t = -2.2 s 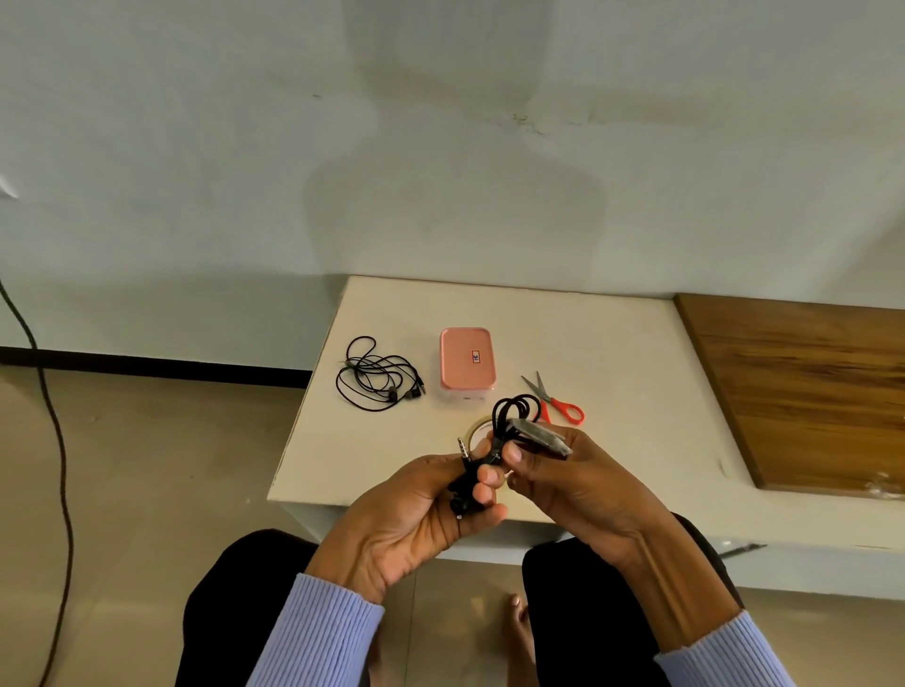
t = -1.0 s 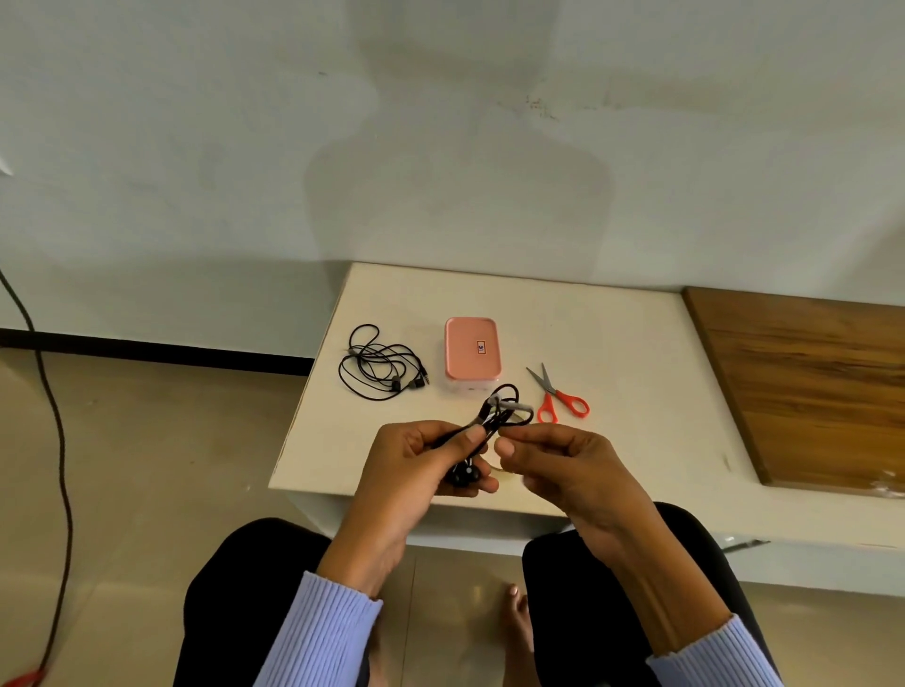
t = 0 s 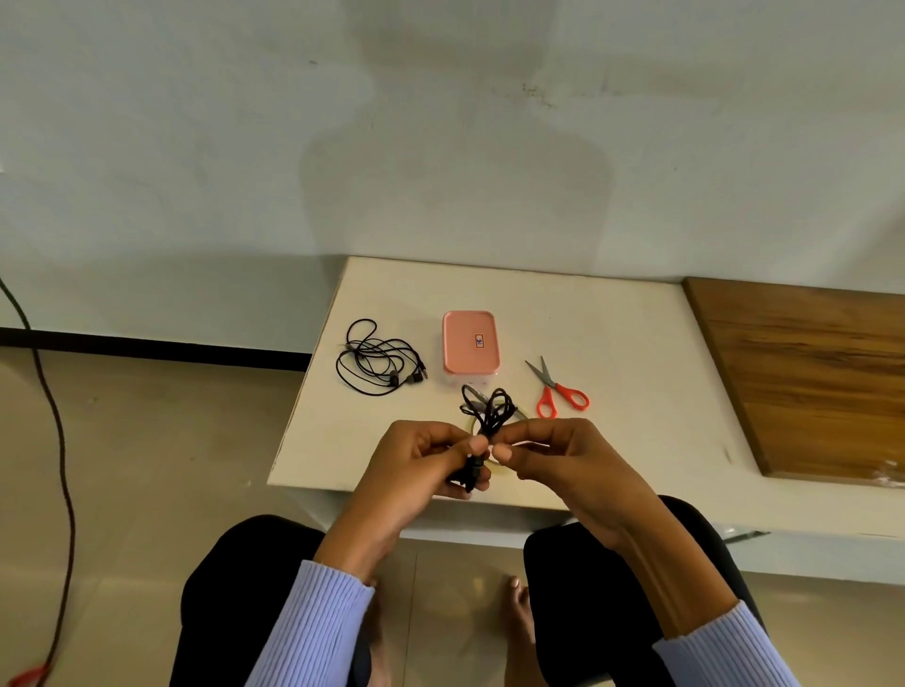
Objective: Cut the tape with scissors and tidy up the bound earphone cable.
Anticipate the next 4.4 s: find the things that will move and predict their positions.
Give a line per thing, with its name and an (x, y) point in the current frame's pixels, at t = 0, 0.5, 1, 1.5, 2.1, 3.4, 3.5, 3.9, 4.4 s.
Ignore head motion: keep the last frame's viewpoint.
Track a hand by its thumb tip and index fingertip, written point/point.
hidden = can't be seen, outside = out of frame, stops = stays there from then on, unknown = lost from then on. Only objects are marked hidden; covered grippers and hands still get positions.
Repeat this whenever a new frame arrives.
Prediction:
bundled black earphones: (482, 435) (478, 429) (487, 426) (492, 423) (487, 433) (484, 416) (485, 418) (489, 426) (487, 428)
left hand: (483, 437)/(495, 451) (478, 426)/(497, 438) (482, 425)/(500, 454) (481, 398)/(500, 420) (481, 433)/(501, 446) (477, 404)/(496, 428) (480, 404)/(500, 432) (488, 413)/(504, 447) (488, 409)/(504, 444)
right hand: (492, 451)/(483, 446) (514, 435)/(493, 430) (497, 440)/(482, 436) (498, 423)/(490, 428) (492, 439)/(485, 430) (492, 418)/(477, 416) (491, 419)/(474, 423) (493, 420)/(482, 434) (497, 422)/(485, 433)

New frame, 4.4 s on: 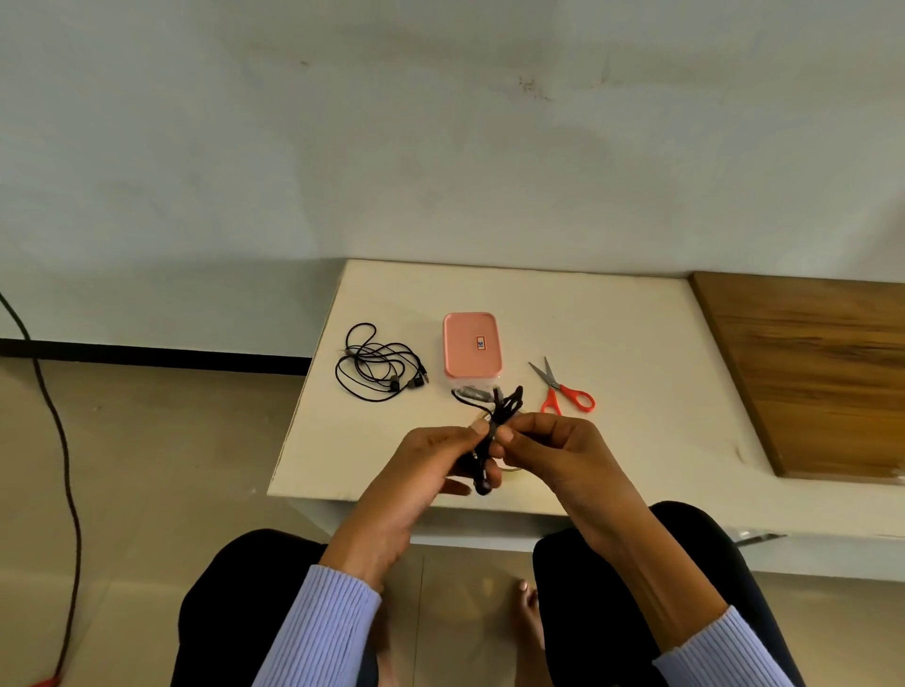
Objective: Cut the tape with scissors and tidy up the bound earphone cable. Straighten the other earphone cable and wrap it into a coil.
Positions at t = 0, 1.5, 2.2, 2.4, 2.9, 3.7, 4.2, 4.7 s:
bundled black earphones: (489, 435) (492, 423) (501, 409) (444, 399) (354, 426) (378, 416) stops
loose black earphones: (379, 365) (379, 365) (379, 365) (379, 365) (379, 365) (367, 357) (386, 331) (413, 290)
left hand: (489, 417)/(507, 453) (489, 408)/(501, 456) (424, 381)/(451, 427) (345, 364)/(373, 384) (275, 378)/(304, 384) (297, 334)/(321, 336) (318, 329)/(336, 335) (371, 313)/(383, 322)
right hand: (498, 430)/(487, 441) (499, 420)/(485, 434) (506, 409)/(491, 411) (449, 400)/(451, 401) (369, 433)/(378, 427) (345, 389)/(386, 336) (380, 324)/(383, 321) (404, 279)/(401, 276)

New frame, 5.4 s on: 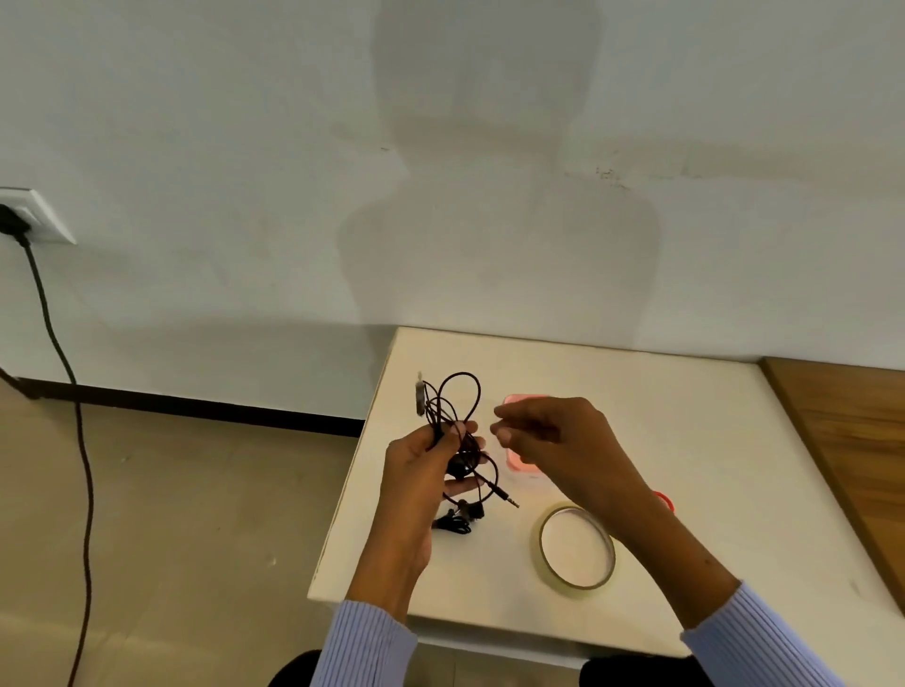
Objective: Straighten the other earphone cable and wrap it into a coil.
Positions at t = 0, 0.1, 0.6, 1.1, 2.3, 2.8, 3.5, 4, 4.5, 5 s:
loose black earphones: (458, 439) (458, 444) (475, 465) (521, 465) (575, 580) (573, 541) (559, 550) (568, 539) (558, 543) (573, 533)
left hand: (457, 426)/(476, 425) (457, 433)/(476, 433) (472, 452)/(502, 453) (523, 475)/(536, 483) (531, 451)/(533, 431) (430, 445)/(428, 433) (525, 474)/(530, 457) (484, 475)/(489, 456) (502, 470)/(511, 459) (502, 485)/(492, 442)
right hand: (497, 430)/(491, 408) (511, 451)/(501, 435) (505, 510)/(515, 497) (566, 459)/(555, 454) (534, 455)/(524, 445) (582, 450)/(579, 452) (533, 481)/(532, 474) (571, 466)/(568, 463) (540, 479)/(536, 469) (569, 471)/(569, 466)

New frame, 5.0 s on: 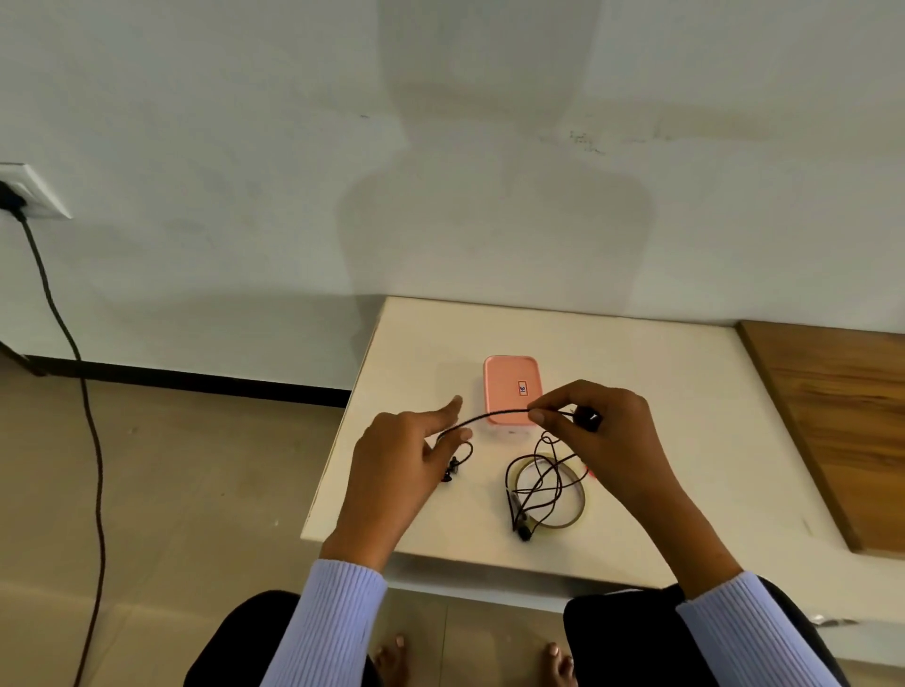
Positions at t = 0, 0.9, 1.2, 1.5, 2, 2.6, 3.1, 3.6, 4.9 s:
loose black earphones: (537, 470) (540, 417) (524, 440) (538, 436) (543, 428) (527, 448) (519, 434) (529, 453) (512, 407)
left hand: (471, 427)/(465, 391) (432, 415)/(438, 375) (507, 420)/(510, 395) (456, 397)/(468, 394) (423, 414)/(436, 358) (511, 418)/(515, 406) (451, 398)/(462, 392) (514, 420)/(522, 390) (440, 395)/(455, 392)
right hand: (533, 414)/(533, 409) (547, 403)/(543, 401) (515, 415)/(511, 411) (532, 414)/(524, 409) (552, 415)/(541, 411) (524, 420)/(508, 409) (552, 428)/(547, 419) (524, 417)/(522, 412) (539, 420)/(537, 406)

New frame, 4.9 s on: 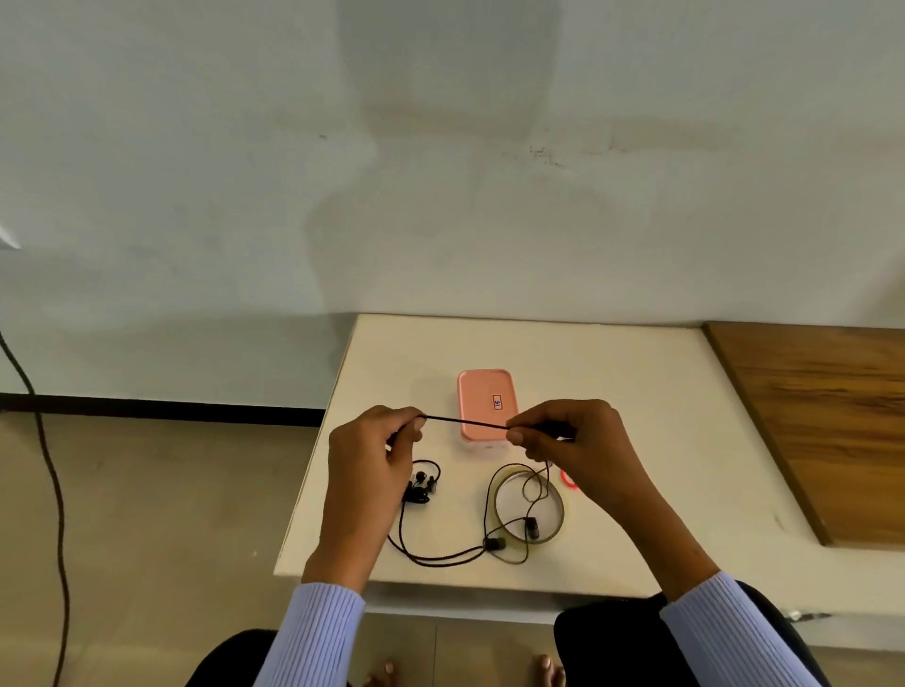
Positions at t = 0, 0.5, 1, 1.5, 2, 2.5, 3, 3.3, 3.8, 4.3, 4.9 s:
loose black earphones: (484, 425) (486, 448) (488, 449) (486, 445) (467, 423) (462, 440) (464, 420) (464, 421) (462, 487) (458, 426) (439, 526)
left hand: (410, 418)/(426, 414) (463, 429)/(467, 397) (467, 433)/(475, 430) (463, 420)/(472, 415) (409, 402)/(424, 401) (427, 422)/(437, 399) (425, 415)/(436, 411) (412, 413)/(422, 402) (474, 425)/(484, 419) (420, 427)/(437, 422) (405, 456)/(407, 465)
right hand: (511, 437)/(508, 423) (491, 447)/(490, 431) (491, 456)/(501, 439) (502, 438)/(500, 421) (522, 429)/(507, 434) (506, 435)/(502, 443) (518, 427)/(514, 431) (521, 427)/(520, 430) (495, 428)/(494, 434) (533, 447)/(533, 455) (502, 474)/(502, 451)

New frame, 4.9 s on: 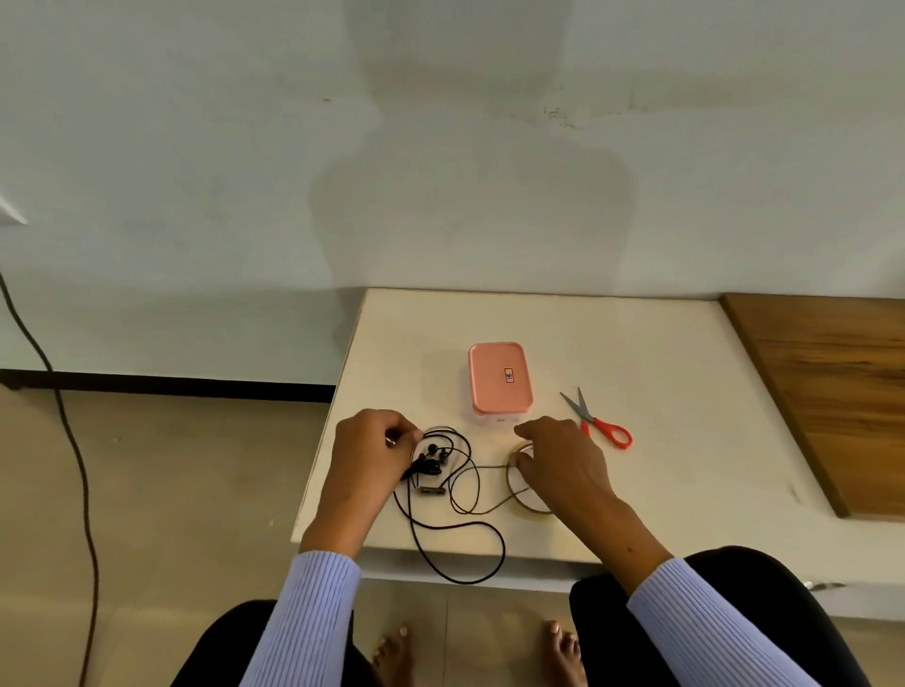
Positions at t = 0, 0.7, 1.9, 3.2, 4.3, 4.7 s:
bundled black earphones: (424, 463) (393, 468) (416, 410) (405, 411) hidden hidden
loose black earphones: (452, 496) (439, 516) (457, 489) (450, 499) (455, 482) (465, 456)
left hand: (418, 427)/(420, 436) (362, 468)/(371, 459) (410, 411)/(405, 389) (393, 438)/(401, 431) (457, 396)/(463, 398) (447, 359)/(461, 372)
right hand: (514, 446)/(515, 424) (426, 456)/(395, 438) (457, 439)/(442, 432) (445, 421)/(427, 404) (468, 392)/(452, 388) (484, 359)/(474, 357)

